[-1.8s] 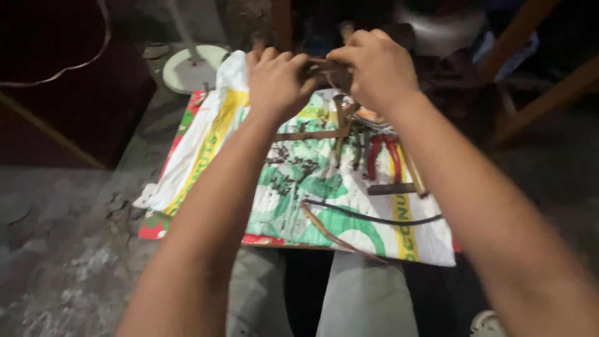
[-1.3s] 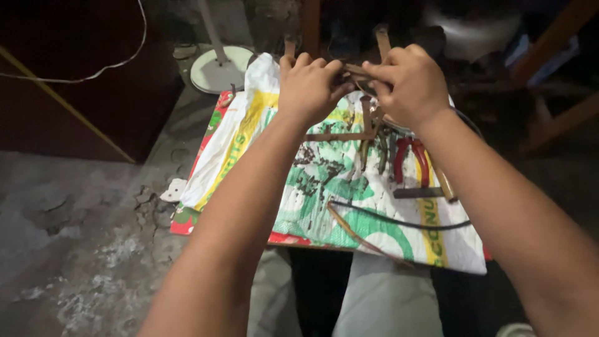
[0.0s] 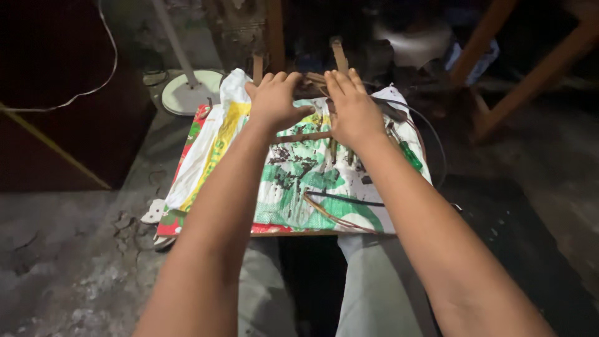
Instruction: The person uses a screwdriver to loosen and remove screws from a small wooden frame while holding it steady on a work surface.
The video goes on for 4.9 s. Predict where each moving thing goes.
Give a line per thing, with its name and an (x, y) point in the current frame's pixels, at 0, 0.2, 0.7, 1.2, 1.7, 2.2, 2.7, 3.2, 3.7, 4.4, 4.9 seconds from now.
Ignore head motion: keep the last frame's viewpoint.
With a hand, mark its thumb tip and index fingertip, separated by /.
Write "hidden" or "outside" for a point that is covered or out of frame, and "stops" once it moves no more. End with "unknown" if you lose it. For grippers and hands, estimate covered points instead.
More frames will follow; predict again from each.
left hand: (310, 112)/(300, 84) (301, 122)/(300, 81) (305, 120)/(301, 84) (307, 117)/(301, 85) (307, 116)/(299, 84) (306, 117)/(298, 86) (310, 111)/(301, 81) (305, 111)/(298, 82) (299, 116)/(300, 82) (294, 119)/(298, 86) (291, 109)/(302, 88)
right hand: (334, 113)/(328, 71) (337, 118)/(331, 74) (336, 127)/(332, 77) (335, 128)/(331, 77) (332, 127)/(331, 76) (332, 122)/(331, 74) (334, 115)/(330, 70) (329, 116)/(328, 75) (332, 111)/(329, 77) (328, 122)/(326, 84) (336, 111)/(313, 68)

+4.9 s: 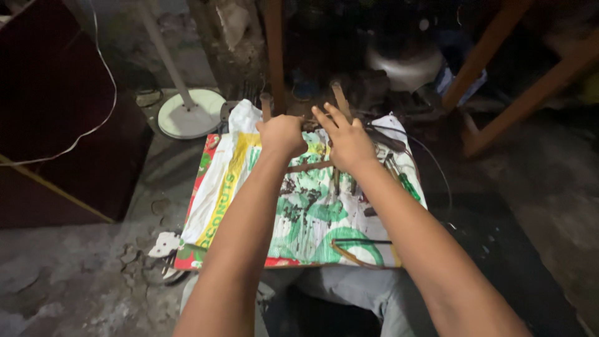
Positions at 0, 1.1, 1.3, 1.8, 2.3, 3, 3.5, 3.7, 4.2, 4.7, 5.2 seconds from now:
small rusty folded metal strip: (314, 123) (322, 119) (321, 120) (327, 119) (328, 118) (317, 118) (315, 119) (325, 117) (319, 118) (312, 119) (309, 120)
left hand: (295, 143)/(304, 122) (297, 132)/(295, 132) stops
right hand: (338, 145)/(315, 107) (337, 125)/(332, 112) (331, 128)/(331, 113) (349, 127)/(343, 119) (350, 125)/(342, 116) (322, 128)/(317, 120) (328, 118)/(320, 114) (348, 119)/(339, 118) (343, 123)/(327, 117) (328, 121)/(315, 117) (323, 121)/(310, 117)

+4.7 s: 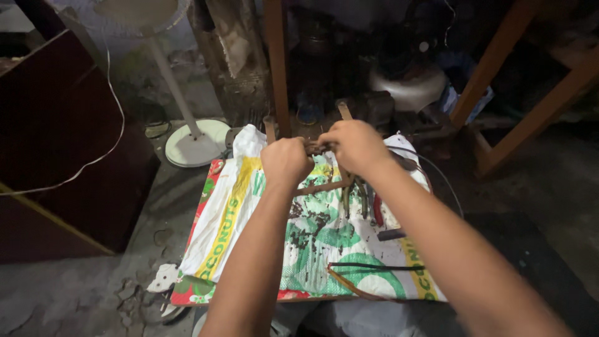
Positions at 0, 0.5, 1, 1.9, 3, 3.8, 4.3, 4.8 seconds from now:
small rusty folded metal strip: (318, 145) (315, 146) (323, 144) (320, 146) (335, 138) (336, 117) (355, 105) (347, 134)
left hand: (302, 156)/(303, 151) (303, 158)/(301, 155) (304, 159)/(296, 148) (299, 157)/(295, 143) (299, 155)/(297, 140) (298, 154)/(304, 149) (295, 158)/(301, 156) (296, 157)/(301, 156)
right hand: (335, 146)/(321, 142) (330, 147)/(316, 142) (342, 143)/(327, 136) (340, 147)/(319, 142) (346, 140)/(342, 136) (328, 120)/(337, 103) (342, 135)/(342, 122) (365, 139)/(347, 135)

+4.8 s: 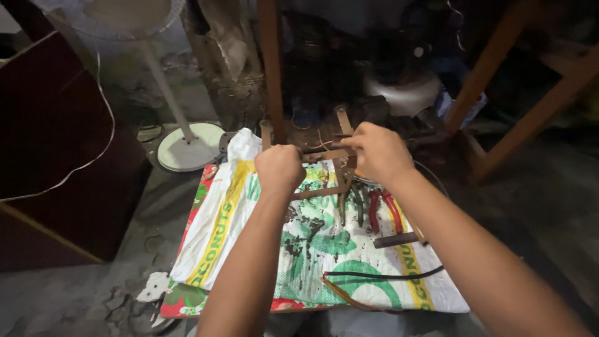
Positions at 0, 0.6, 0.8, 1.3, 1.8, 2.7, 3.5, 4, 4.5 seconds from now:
small rusty folded metal strip: (341, 143) (328, 121) (334, 125) (328, 120) (341, 141) (365, 207) (357, 192) (322, 151) (311, 151)
right hand: (359, 148)/(341, 144) (322, 137)/(335, 117) (329, 148)/(338, 127) (324, 139)/(331, 121) (343, 157)/(337, 145) (352, 134)/(355, 128) (364, 202)/(356, 195) (334, 162)/(327, 156) (324, 148)/(320, 148)

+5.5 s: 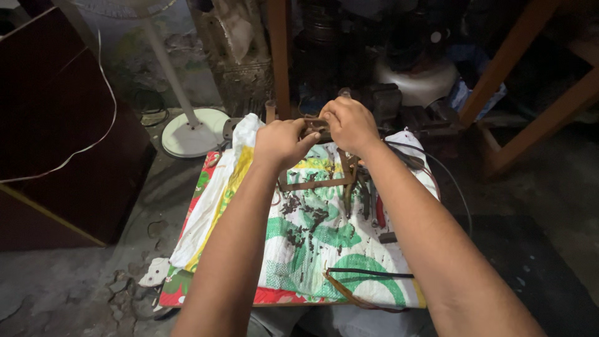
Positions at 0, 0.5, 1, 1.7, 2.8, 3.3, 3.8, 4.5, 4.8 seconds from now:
small rusty folded metal strip: (315, 124) (315, 124) (319, 118) (360, 212) stops
hammer with wooden handle: (420, 206) (420, 206) (420, 206) (420, 206) (417, 201) (421, 191) (330, 177) (336, 153) (335, 140)
left hand: (317, 137)/(305, 132) (318, 137)/(307, 133) (321, 136)/(306, 137) (316, 144)/(303, 138) (301, 153)/(303, 139) (299, 151)/(303, 138) (297, 147)/(299, 142) stops
right hand: (327, 113)/(325, 117) (327, 115)/(325, 118) (331, 110)/(328, 112) (391, 187)/(392, 185) (405, 196)/(415, 191) (424, 176)/(412, 181) (334, 180)/(339, 179) (346, 155)/(347, 161) (346, 147)/(345, 161)

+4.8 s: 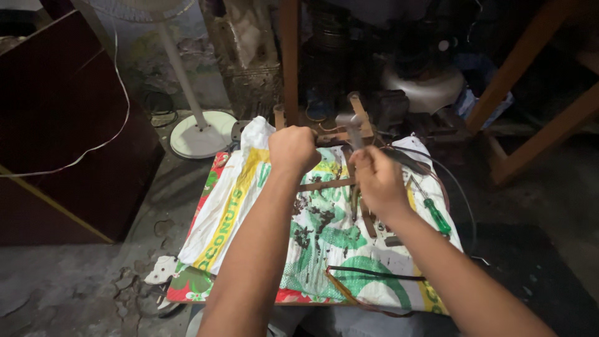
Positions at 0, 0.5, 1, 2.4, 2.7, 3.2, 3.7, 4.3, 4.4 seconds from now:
small rusty folded metal strip: (368, 222) (368, 222) (368, 222) (368, 222) (368, 222) (369, 217) (365, 186) (355, 130) (354, 130)
hammer with wooden handle: (358, 146) (376, 118) (381, 166) (422, 191) (435, 201) (423, 225) stops
right hand: (357, 154)/(355, 168) (373, 124)/(365, 140) (375, 178)/(384, 169) (416, 198)/(421, 192) (431, 199)/(440, 187) (364, 242)/(366, 227) (380, 189)/(373, 185) (366, 135)/(367, 130) (364, 140)/(357, 132)

